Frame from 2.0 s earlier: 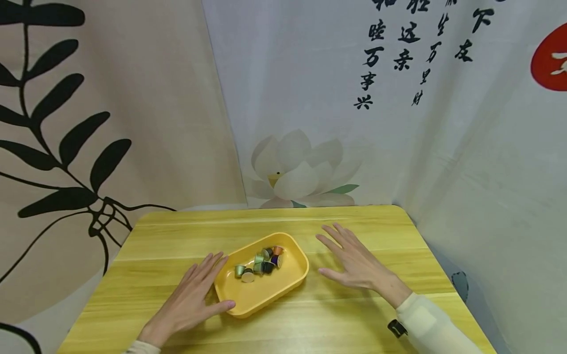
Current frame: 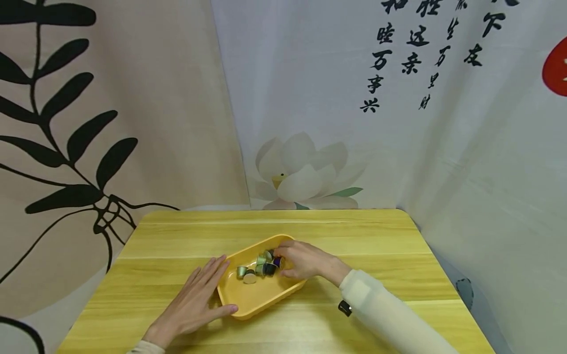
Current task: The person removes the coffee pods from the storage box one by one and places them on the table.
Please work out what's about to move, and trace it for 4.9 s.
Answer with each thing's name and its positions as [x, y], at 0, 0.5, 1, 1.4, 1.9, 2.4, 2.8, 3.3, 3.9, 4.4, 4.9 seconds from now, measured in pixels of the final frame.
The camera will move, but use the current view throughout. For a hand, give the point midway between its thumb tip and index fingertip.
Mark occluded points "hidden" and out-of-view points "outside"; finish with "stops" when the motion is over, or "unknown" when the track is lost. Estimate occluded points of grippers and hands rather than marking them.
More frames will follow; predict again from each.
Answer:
purple coffee pod: [277, 263] [278, 263] [277, 266] [280, 265] [283, 259] [295, 253] [310, 249] [324, 253] [326, 256] stops
right hand: [271, 264] [270, 267] [270, 270] [272, 269] [272, 262] [284, 255] [301, 252] [316, 254] [316, 257] stops

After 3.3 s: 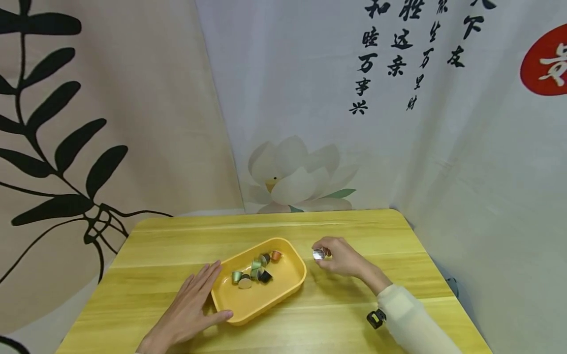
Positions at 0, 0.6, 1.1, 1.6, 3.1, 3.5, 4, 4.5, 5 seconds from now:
right hand: [310, 256] [311, 260] [309, 260] [309, 262] [309, 258] [314, 258] [313, 250] [301, 249] [284, 253]

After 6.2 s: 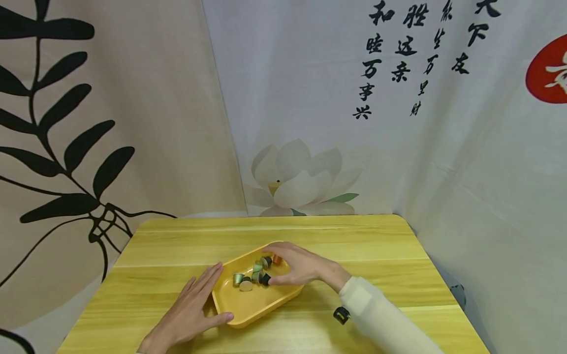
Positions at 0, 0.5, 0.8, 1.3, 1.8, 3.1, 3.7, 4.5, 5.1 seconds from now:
black coffee pod: [265, 279] [265, 279] [265, 279] [266, 279] [267, 280] [271, 271] [275, 265] [286, 261] [297, 260]
right hand: [259, 265] [257, 272] [258, 277] [259, 282] [259, 281] [260, 272] [266, 267] [275, 265] [286, 262]

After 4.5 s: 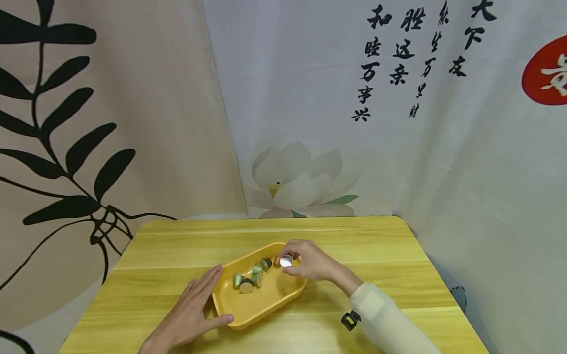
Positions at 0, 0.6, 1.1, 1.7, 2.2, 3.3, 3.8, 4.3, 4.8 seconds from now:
black coffee pod: [286, 262] [297, 260] [313, 259] [328, 261] [334, 261] stops
right hand: [275, 266] [286, 263] [302, 262] [318, 264] [323, 263] stops

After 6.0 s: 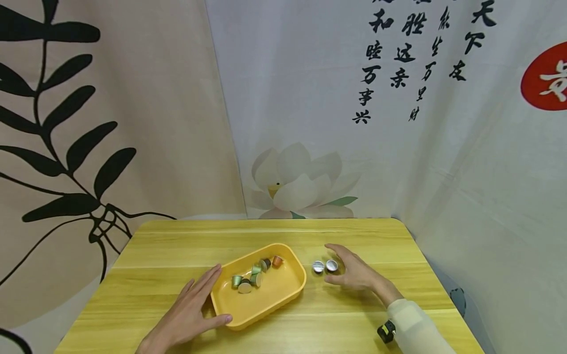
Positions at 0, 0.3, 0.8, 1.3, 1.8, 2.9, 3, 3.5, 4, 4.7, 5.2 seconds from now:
right hand: [320, 260] [318, 256] [304, 252] [281, 255] [263, 261] [248, 276] [248, 276] [247, 282] [248, 288] [252, 288] [253, 282]

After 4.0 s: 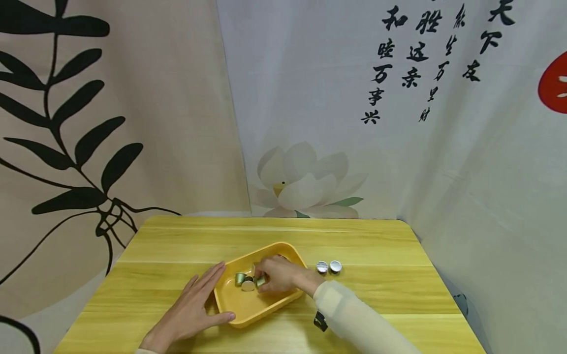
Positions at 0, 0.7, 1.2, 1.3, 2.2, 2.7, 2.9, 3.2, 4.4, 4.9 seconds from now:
light green coffee pod: [260, 282] [263, 283] [266, 277] [267, 276] [273, 270] [280, 266] [284, 265] [294, 262] [334, 258] [348, 259]
right hand: [252, 286] [256, 286] [257, 281] [257, 279] [262, 274] [268, 270] [271, 269] [281, 266] [321, 260] [335, 260]

